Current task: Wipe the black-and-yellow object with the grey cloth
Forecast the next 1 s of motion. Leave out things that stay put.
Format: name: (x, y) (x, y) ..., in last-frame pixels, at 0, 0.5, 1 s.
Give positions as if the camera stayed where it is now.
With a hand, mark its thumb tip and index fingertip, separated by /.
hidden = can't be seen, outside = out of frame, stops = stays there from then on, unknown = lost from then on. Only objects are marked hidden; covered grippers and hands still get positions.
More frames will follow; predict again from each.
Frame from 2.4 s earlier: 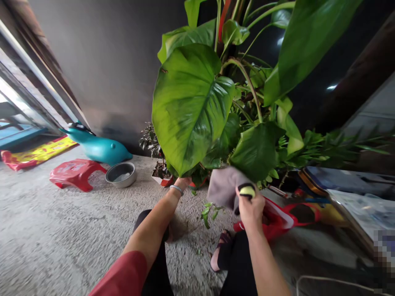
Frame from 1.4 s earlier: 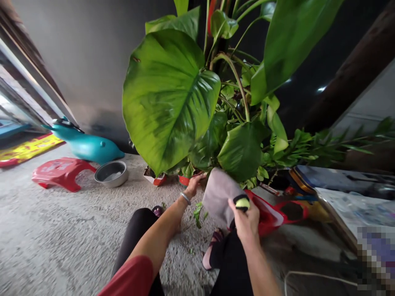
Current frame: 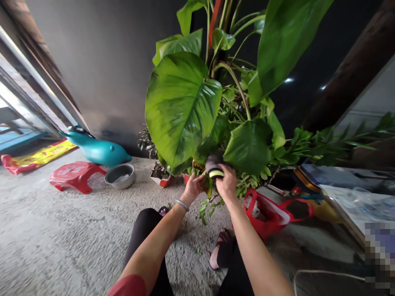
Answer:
grey cloth: (213, 164) (205, 227) (183, 205)
black-and-yellow hand tool: (215, 173) (220, 207) (183, 201)
left hand: (194, 172)/(205, 174) (191, 186)/(194, 186) (181, 200)/(182, 192)
right hand: (219, 181)/(214, 170) (210, 213)/(216, 220) (179, 205)/(179, 195)

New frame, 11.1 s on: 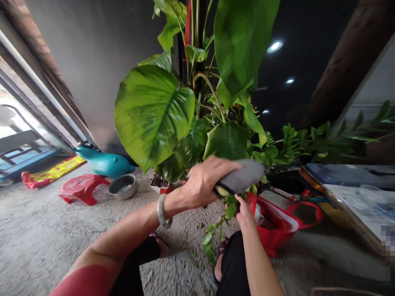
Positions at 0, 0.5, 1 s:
grey cloth: (244, 174) (232, 220) (232, 208)
black-and-yellow hand tool: (222, 191) (224, 224) (226, 218)
left hand: (225, 186)/(240, 173) (220, 219)/(233, 212) (223, 212)/(234, 206)

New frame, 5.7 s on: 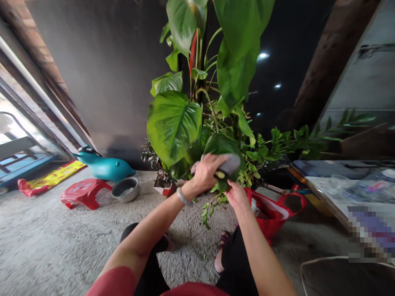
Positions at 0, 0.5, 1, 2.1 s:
grey cloth: (228, 164) (228, 135) (225, 156) (198, 200)
black-and-yellow hand tool: (220, 175) (217, 156) (213, 175) (200, 214)
left hand: (216, 172)/(229, 159) (213, 155)/(222, 138) (213, 168)/(222, 155) (201, 221)/(203, 198)
right hand: (226, 180)/(230, 180) (226, 182)/(229, 183) (231, 182)/(236, 184) (199, 205)/(200, 203)

